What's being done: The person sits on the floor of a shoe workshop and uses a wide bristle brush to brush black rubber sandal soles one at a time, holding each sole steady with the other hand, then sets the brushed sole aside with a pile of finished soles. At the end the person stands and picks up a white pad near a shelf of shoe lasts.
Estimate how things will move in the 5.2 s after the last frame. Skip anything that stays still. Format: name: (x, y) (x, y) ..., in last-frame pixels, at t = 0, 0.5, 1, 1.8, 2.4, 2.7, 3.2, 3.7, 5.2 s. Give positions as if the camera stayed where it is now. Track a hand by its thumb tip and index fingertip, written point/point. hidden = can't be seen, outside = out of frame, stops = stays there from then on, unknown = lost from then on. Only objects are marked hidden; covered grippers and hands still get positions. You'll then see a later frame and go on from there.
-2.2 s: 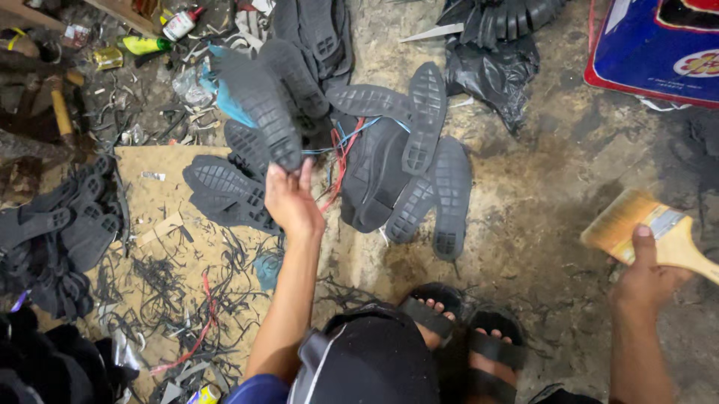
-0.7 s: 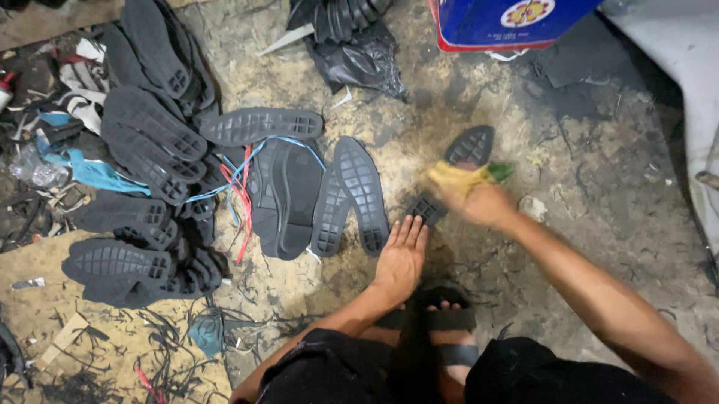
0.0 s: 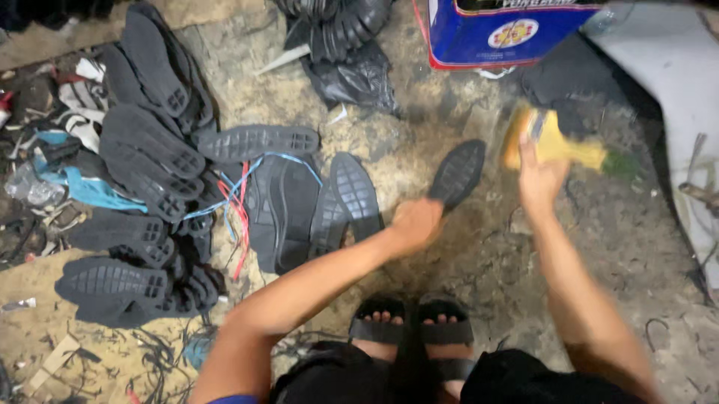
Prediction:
wide wooden bristle brush: (556, 144) (591, 186) (485, 139) (500, 103) (572, 208) (645, 192) (652, 193) (652, 189) (485, 169)
black rubber sole: (454, 180) (480, 164) (436, 175) (440, 164) (435, 162) (28, 140) (444, 187) (407, 175) (443, 197)
left hand: (435, 224)/(431, 218) (474, 179)/(463, 160) (414, 260)/(418, 229) (418, 244)/(420, 216) (414, 176)/(415, 180) (179, 216)/(107, 186) (419, 220)/(425, 208) (400, 224)/(417, 196) (419, 271)/(423, 239)
right hand: (518, 142)/(531, 136) (575, 171)/(591, 168) (465, 152)/(463, 140) (476, 121)/(478, 114) (547, 198)/(564, 184) (629, 195)/(657, 184) (634, 189)/(652, 175) (640, 184)/(646, 172) (467, 186)/(473, 175)

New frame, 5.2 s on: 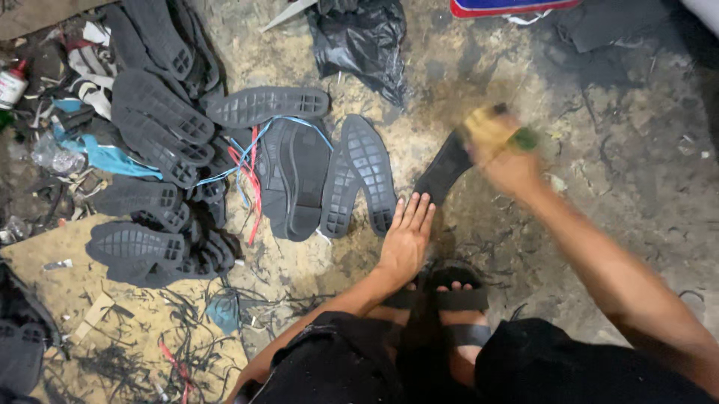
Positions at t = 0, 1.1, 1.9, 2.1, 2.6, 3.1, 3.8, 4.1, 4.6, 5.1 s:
wide wooden bristle brush: (494, 129) (492, 128) (568, 107) (503, 163) (537, 145) (516, 157) (502, 190) (538, 125) (455, 177) (564, 145)
black rubber sole: (452, 160) (451, 160) (468, 145) (476, 125) (181, 128) (115, 195) stops
black rubber sole: (371, 174) (371, 174) (371, 174) (371, 174) (371, 174) (367, 167) (462, 160) (462, 163) (467, 155) (480, 142)
left hand: (423, 236)/(428, 204) (410, 234)/(418, 201) (439, 211)/(436, 181) (432, 187)/(426, 173) (195, 207)/(208, 196) (388, 223)/(355, 188) (425, 241)/(427, 213) (427, 248)/(429, 225) (428, 244)/(425, 228) (486, 145)/(475, 116)
right hand: (474, 148)/(481, 136) (465, 151)/(463, 137) (537, 108)/(549, 101) (482, 165)/(497, 148) (521, 149)/(537, 138) (495, 164)/(504, 155) (475, 199)/(488, 201) (494, 143)/(496, 137) (456, 170)/(460, 155) (535, 134)/(549, 124)

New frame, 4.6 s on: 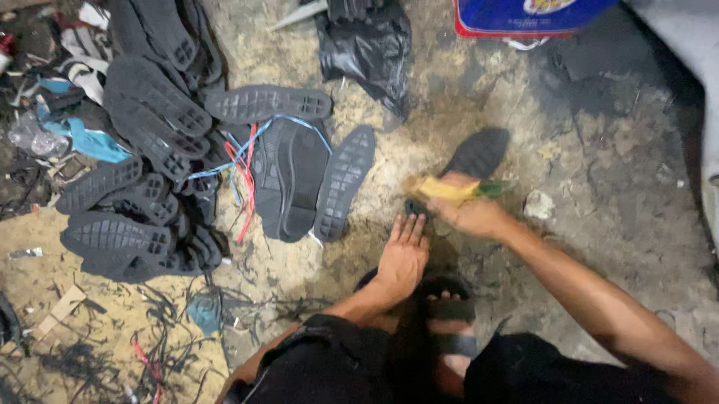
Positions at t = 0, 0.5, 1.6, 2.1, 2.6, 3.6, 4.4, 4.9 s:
wide wooden bristle brush: (452, 189) (558, 164) (471, 155) (535, 156) (630, 180) (488, 185) (547, 144) (537, 147)
black rubber sole: (463, 168) (477, 157) (450, 149) (452, 150) (180, 21) (487, 220) (459, 187) (458, 187)
left hand: (421, 253)/(419, 237) (484, 159)/(474, 131) (424, 237)/(424, 209) (429, 205)/(415, 166) (219, 117)/(191, 82) (455, 253)/(475, 200) (417, 262)/(421, 228) (412, 262)/(420, 226)
right hand: (453, 182)/(457, 168) (531, 152)/(544, 144) (455, 159)/(456, 148) (508, 151)/(522, 147) (598, 171)/(629, 158) (495, 202)/(487, 192) (502, 157)/(509, 148) (529, 143)/(539, 133)

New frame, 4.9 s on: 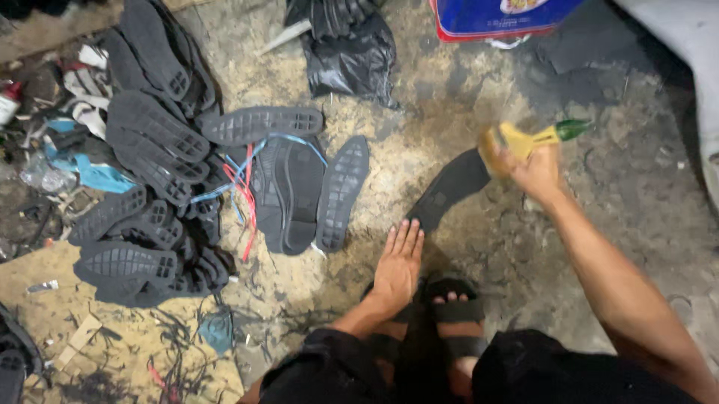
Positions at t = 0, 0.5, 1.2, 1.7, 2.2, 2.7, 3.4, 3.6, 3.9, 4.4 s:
wide wooden bristle brush: (522, 143) (501, 150) (532, 155) (525, 164) (520, 173) (514, 187) (513, 137) (432, 207) (477, 144) (432, 209)
black rubber sole: (452, 187) (446, 193) (345, 171) (121, 216) stops
black rubber sole: (343, 193) (343, 193) (343, 193) (345, 178) (360, 186) (407, 186) (447, 177) (450, 173) (441, 182) (451, 173)
left hand: (412, 264)/(416, 229) (410, 274)/(412, 233) (299, 191)/(307, 178) (333, 223)/(318, 206) (353, 228)/(331, 200) (401, 220)/(392, 208) (420, 255)/(422, 226) (419, 257)/(420, 226) (418, 257)/(421, 226) (417, 267)/(423, 228)
right hand: (514, 140)/(523, 130) (504, 149)/(488, 147) (521, 161)/(535, 149) (510, 169)/(536, 155) (503, 176)/(514, 163) (495, 191)/(509, 178) (477, 160)/(480, 152) (455, 184)/(458, 167) (458, 159)/(462, 148) (444, 192)/(444, 177)

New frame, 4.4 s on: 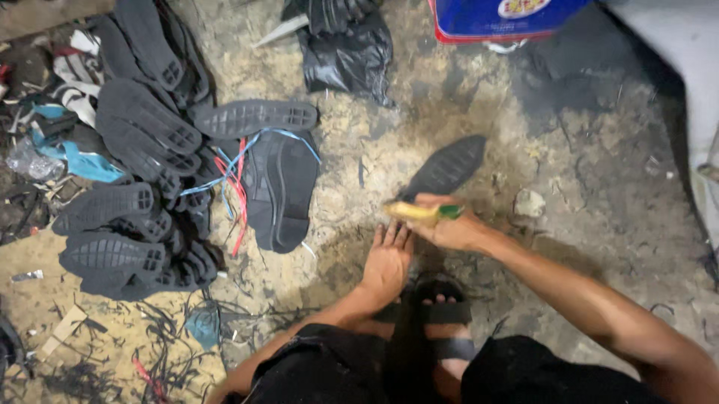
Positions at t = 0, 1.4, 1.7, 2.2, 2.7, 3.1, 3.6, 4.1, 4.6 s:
wide wooden bristle brush: (419, 211) (510, 124) (451, 156) (543, 152) (625, 163) (599, 153) (508, 178) (543, 169) (504, 138)
black rubber sole: (440, 175) (429, 175) (425, 181) (433, 176) (139, 61) (401, 151) (446, 193) (459, 181) (443, 176)
left hand: (403, 269)/(410, 229) (395, 255)/(399, 223) (395, 258)/(399, 223) (405, 229)/(390, 197) (177, 127)/(145, 106) (388, 207)/(394, 174) (416, 221)/(421, 186) (412, 243)/(412, 209) (405, 257)/(410, 221)
right hand: (432, 194)/(433, 179) (466, 140)/(468, 132) (429, 174)/(427, 157) (518, 145)/(539, 138) (598, 152)/(630, 148) (578, 139)/(591, 124) (487, 178)/(505, 162) (521, 162)/(533, 157) (468, 149)/(474, 139)

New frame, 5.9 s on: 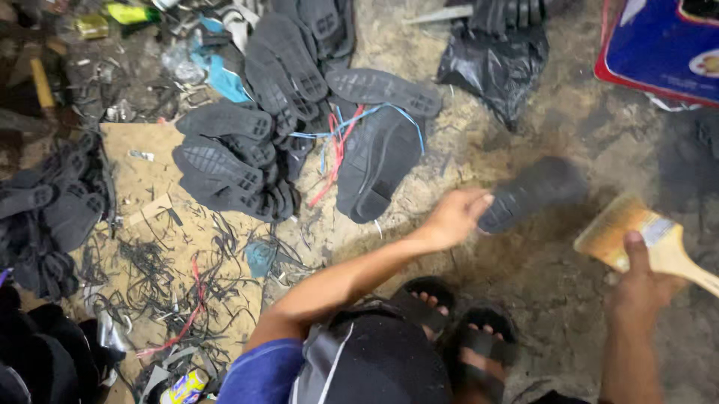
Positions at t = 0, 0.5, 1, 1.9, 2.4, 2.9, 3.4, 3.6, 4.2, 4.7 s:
wide wooden bristle brush: (652, 245) (632, 235) (637, 249) (589, 189) (606, 164) (540, 203) (502, 230) (651, 164) (596, 349) (543, 287)
black rubber sole: (530, 194) (218, 115) stops
black rubber sole: (390, 168) (390, 168) (410, 176) (514, 210) (522, 206) (521, 206) (524, 196) (521, 201) (573, 177) (521, 200)
left hand: (490, 201)/(493, 201) (353, 184)/(332, 163) (398, 207)/(389, 179) (453, 295)/(473, 251) (457, 285)/(471, 249) (458, 285)/(475, 245) (458, 275)/(472, 244) (459, 265)/(471, 244) (567, 183)/(556, 166) (451, 258)/(470, 229)
right hand: (632, 236)/(671, 236) (610, 230)/(642, 222) (615, 240)/(652, 236) (556, 207)/(562, 190) (577, 178)/(583, 165) (535, 194)/(535, 189) (504, 239)/(497, 205) (622, 161)/(667, 155) (560, 318)/(569, 311) (511, 279)/(509, 277)

